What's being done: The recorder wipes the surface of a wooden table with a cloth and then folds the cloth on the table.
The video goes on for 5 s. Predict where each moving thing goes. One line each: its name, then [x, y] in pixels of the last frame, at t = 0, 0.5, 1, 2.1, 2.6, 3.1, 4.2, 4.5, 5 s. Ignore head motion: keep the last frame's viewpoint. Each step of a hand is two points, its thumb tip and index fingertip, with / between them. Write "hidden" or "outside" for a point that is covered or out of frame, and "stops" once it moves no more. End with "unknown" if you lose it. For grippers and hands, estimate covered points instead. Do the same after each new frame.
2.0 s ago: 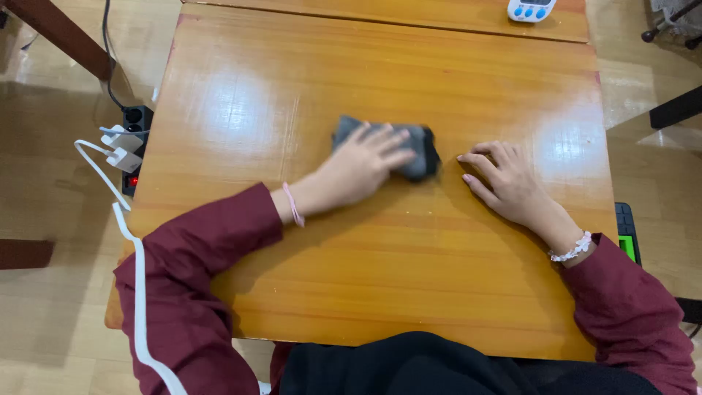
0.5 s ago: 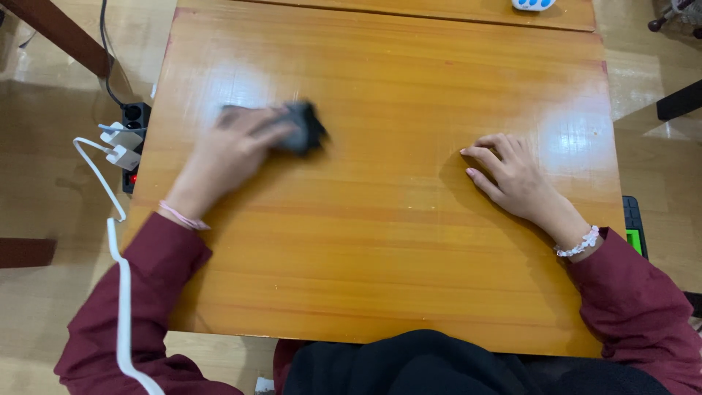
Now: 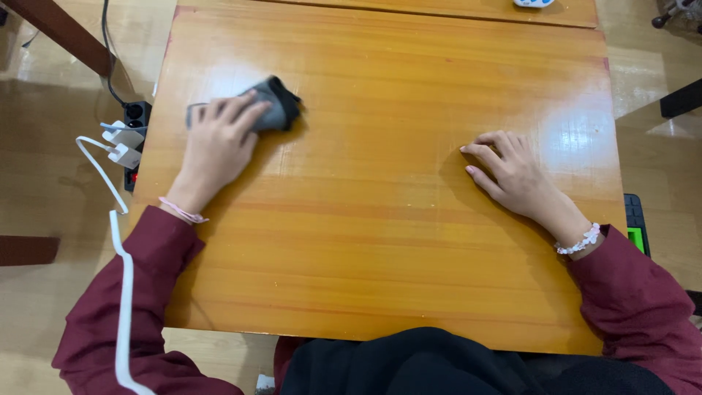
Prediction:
folded gray cloth with black trim: [246, 111] [287, 143] [284, 140] [292, 143] [270, 130] [282, 134] [286, 140] [207, 95] [318, 174]
left hand: [250, 132]/[261, 102] [289, 165]/[312, 144] [283, 157]/[308, 139] [284, 158]/[311, 141] [263, 148]/[285, 124] [275, 146]/[300, 133] [275, 152]/[307, 135] [212, 117]/[220, 89] [315, 194]/[343, 176]
right hand: [470, 169]/[466, 151] [470, 169]/[465, 151] [468, 171]/[465, 151] [468, 170]/[463, 152] [466, 171]/[463, 153] [467, 172]/[463, 153] [466, 173]/[463, 154] [466, 173]/[463, 154] [534, 143]/[504, 122]

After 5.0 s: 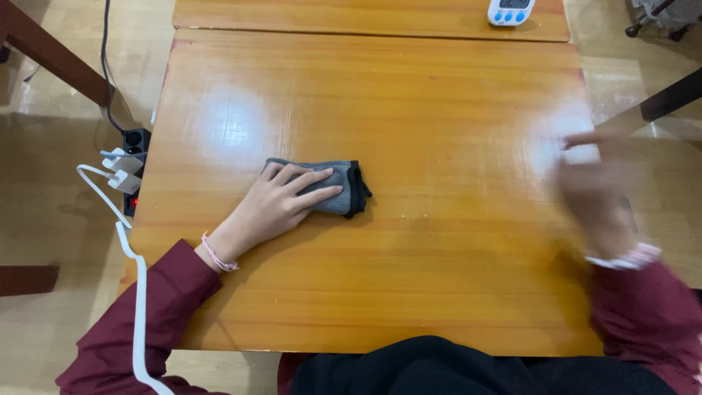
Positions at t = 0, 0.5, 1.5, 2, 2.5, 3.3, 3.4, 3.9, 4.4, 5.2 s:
folded gray cloth with black trim: [315, 187] [317, 185] [317, 174] [288, 153] [253, 75] [368, 84] [308, 65] [353, 99] [356, 112] [416, 183]
left hand: [312, 206]/[339, 188] [314, 201]/[339, 184] [312, 199]/[337, 174] [278, 163]/[306, 152] [268, 95]/[276, 64] [360, 97]/[389, 85] [309, 78]/[329, 63] [346, 122]/[375, 101] [342, 124]/[375, 112] [398, 196]/[437, 187]
right hand: [520, 153]/[491, 134] [635, 332]/[644, 323] [456, 188]/[453, 160] [455, 190]/[452, 161] [453, 192]/[451, 164] [466, 189]/[467, 168] stops

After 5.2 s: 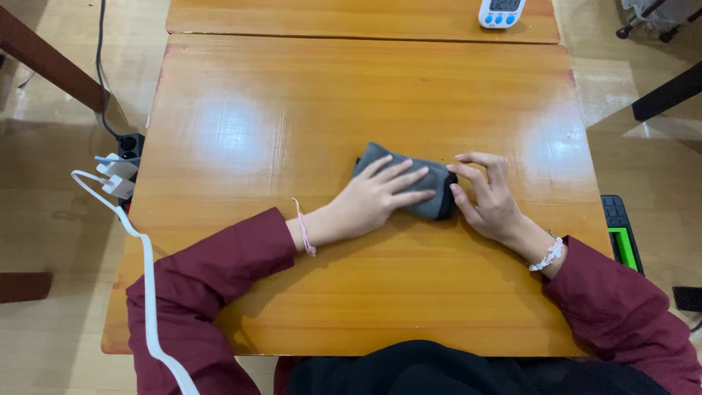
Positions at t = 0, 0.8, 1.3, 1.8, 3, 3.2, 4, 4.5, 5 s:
folded gray cloth with black trim: [405, 182] [233, 64] [401, 171] [228, 61] [250, 63] [252, 66] [342, 107] [290, 79] [392, 163]
left hand: [388, 195]/[425, 185] [240, 83]/[255, 53] [384, 184]/[423, 174] [236, 78]/[253, 54] [251, 80]/[270, 58] [255, 86]/[274, 58] [330, 123]/[362, 110] [287, 100]/[311, 74] [374, 173]/[413, 165]

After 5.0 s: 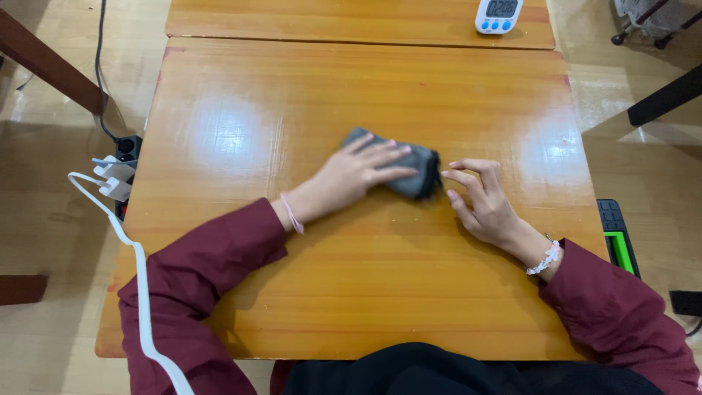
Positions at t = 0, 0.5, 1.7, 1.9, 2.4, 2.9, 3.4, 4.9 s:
folded gray cloth with black trim: [392, 165] [242, 64] [253, 68] [319, 97] [384, 154] [262, 70] [399, 185] [353, 117]
left hand: [373, 175]/[412, 167] [242, 80]/[261, 54] [252, 86]/[274, 61] [311, 122]/[342, 98] [361, 165]/[402, 157] [263, 89]/[285, 64] [386, 206]/[413, 176] [279, 120]/[277, 107]
right hand: [451, 191]/[449, 173] [451, 192]/[447, 173] [449, 194]/[446, 174] [449, 193]/[447, 174] [448, 187]/[445, 158] [447, 189]/[447, 158] [423, 223]/[425, 190] [362, 137]/[336, 112]

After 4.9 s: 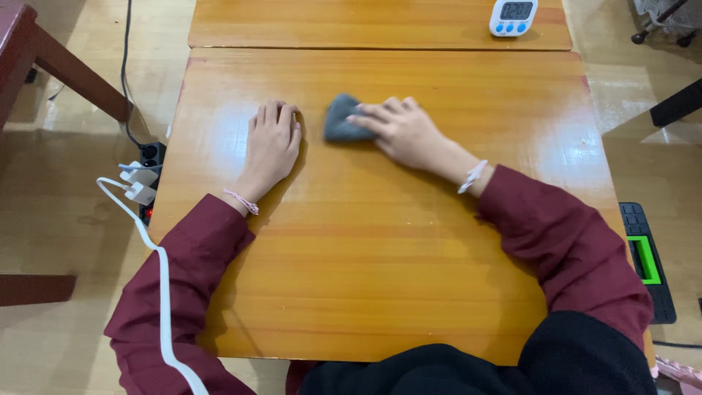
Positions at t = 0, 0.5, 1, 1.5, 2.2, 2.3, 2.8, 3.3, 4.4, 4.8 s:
folded gray cloth with black trim: [369, 121] [511, 100] [453, 209] [484, 173] [422, 214] [401, 287] [501, 130] [455, 180] [472, 166] [403, 292]
right hand: [377, 141]/[352, 117] [509, 118]/[507, 92] [450, 235]/[446, 201] [507, 184]/[472, 170] [442, 237]/[413, 214] [420, 289]/[389, 275] [516, 150]/[492, 130] [469, 200]/[451, 172] [478, 189]/[468, 159] [420, 291]/[388, 285]

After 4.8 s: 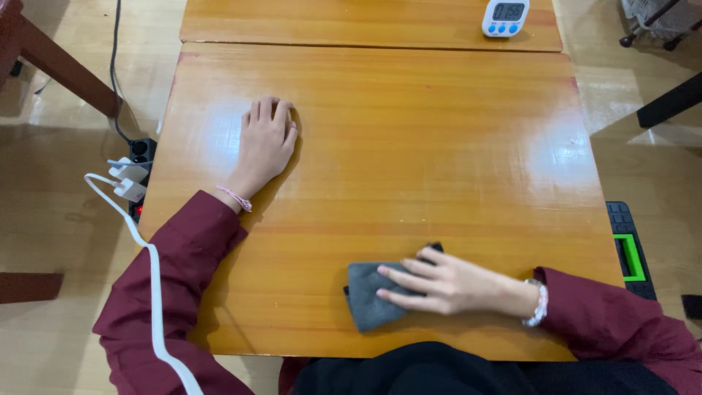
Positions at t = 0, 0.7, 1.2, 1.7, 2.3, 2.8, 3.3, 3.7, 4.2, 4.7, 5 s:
folded gray cloth with black trim: [395, 290] [519, 132] [398, 270] [527, 125] [412, 232] [496, 138] [412, 229] [516, 129] [407, 242] [497, 131] [471, 153]
right hand: [413, 288]/[380, 282] [515, 152]/[517, 123] [417, 272]/[386, 263] [513, 147]/[516, 117] [432, 232]/[401, 226] [495, 163]/[492, 131] [430, 235]/[400, 222] [509, 150]/[504, 124] [424, 243]/[399, 227] [494, 156]/[483, 132] [479, 173]/[467, 146]

